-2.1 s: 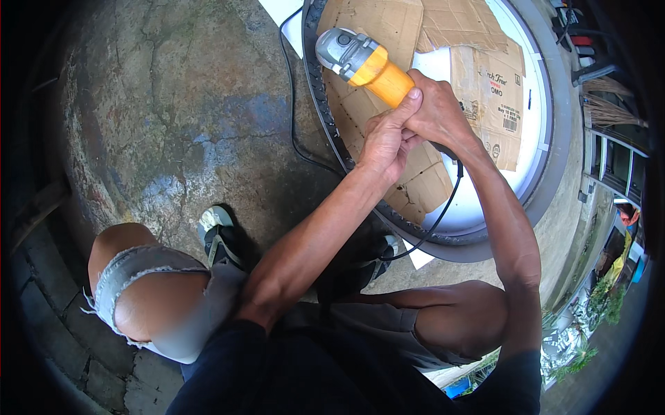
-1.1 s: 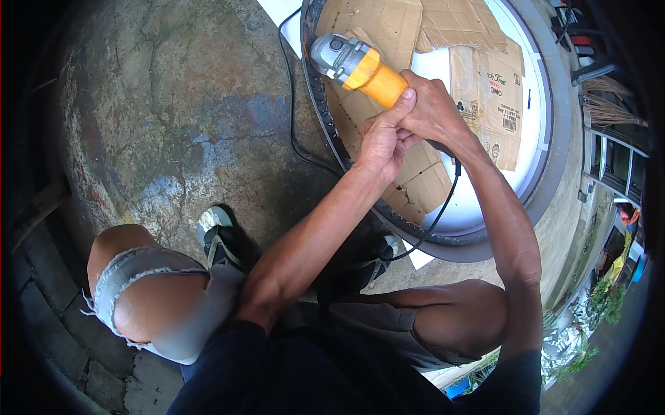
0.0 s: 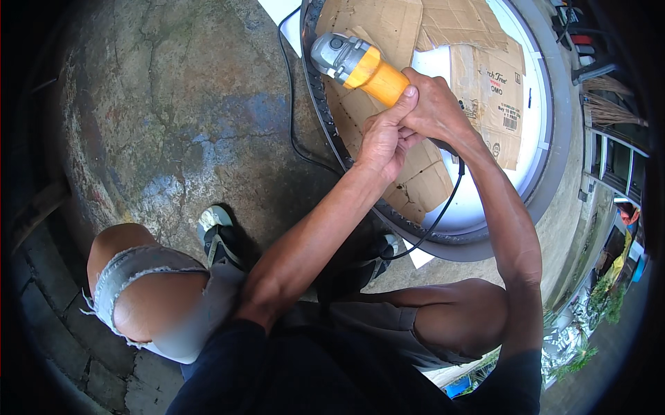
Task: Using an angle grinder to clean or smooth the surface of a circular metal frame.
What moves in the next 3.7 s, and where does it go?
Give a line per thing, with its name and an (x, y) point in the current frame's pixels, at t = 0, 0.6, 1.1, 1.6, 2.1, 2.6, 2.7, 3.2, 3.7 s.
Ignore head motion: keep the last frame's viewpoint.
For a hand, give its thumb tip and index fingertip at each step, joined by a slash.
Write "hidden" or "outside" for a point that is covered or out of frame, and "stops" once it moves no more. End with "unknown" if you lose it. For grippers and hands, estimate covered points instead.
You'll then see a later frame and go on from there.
yellow corded angle grinder: (386, 84) (411, 73) (466, 85) (454, 66) (436, 68) (399, 52) (389, 45) (380, 39) (376, 39)
left hand: (410, 87)/(415, 97) (430, 83)/(438, 93) (487, 105)/(476, 106) (485, 89)/(470, 92) (465, 75)/(460, 92) (421, 54)/(424, 70) (413, 46)/(418, 63) (401, 33)/(410, 54) (398, 33)/(407, 55)
right hand: (393, 108)/(406, 93) (412, 100)/(425, 86) (460, 109)/(460, 98) (454, 97)/(452, 85) (442, 93)/(445, 84) (400, 76)/(413, 68) (395, 70)/(407, 64) (393, 61)/(399, 55) (392, 60)/(395, 52)

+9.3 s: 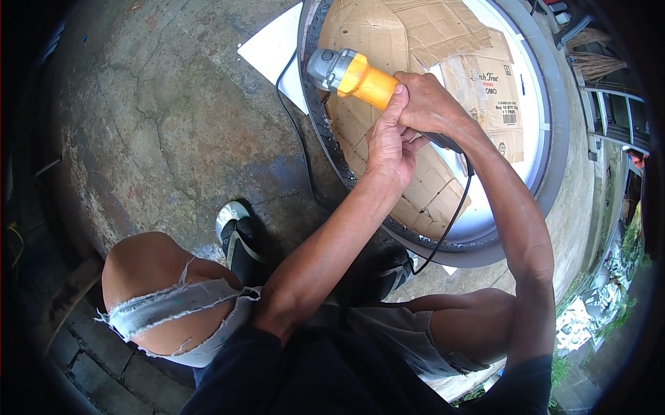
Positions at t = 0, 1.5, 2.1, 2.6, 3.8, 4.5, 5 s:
yellow corded angle grinder: (377, 88) (372, 85) (377, 84) (387, 81) (373, 76) (373, 75) (376, 71)
right hand: (394, 113)/(399, 98) (393, 106)/(396, 92) (395, 107)/(399, 94) (405, 102)/(407, 90) (389, 94)/(396, 83) stops

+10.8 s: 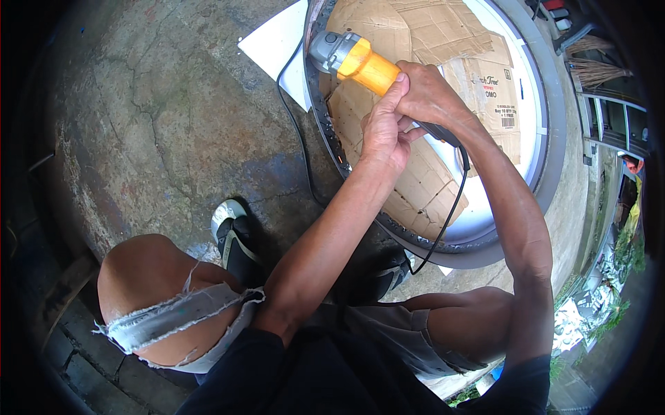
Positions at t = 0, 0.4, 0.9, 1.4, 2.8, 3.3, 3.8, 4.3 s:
yellow corded angle grinder: (377, 75) (376, 74) (377, 72) (374, 73) (376, 71) (376, 73) (386, 61) (376, 64)

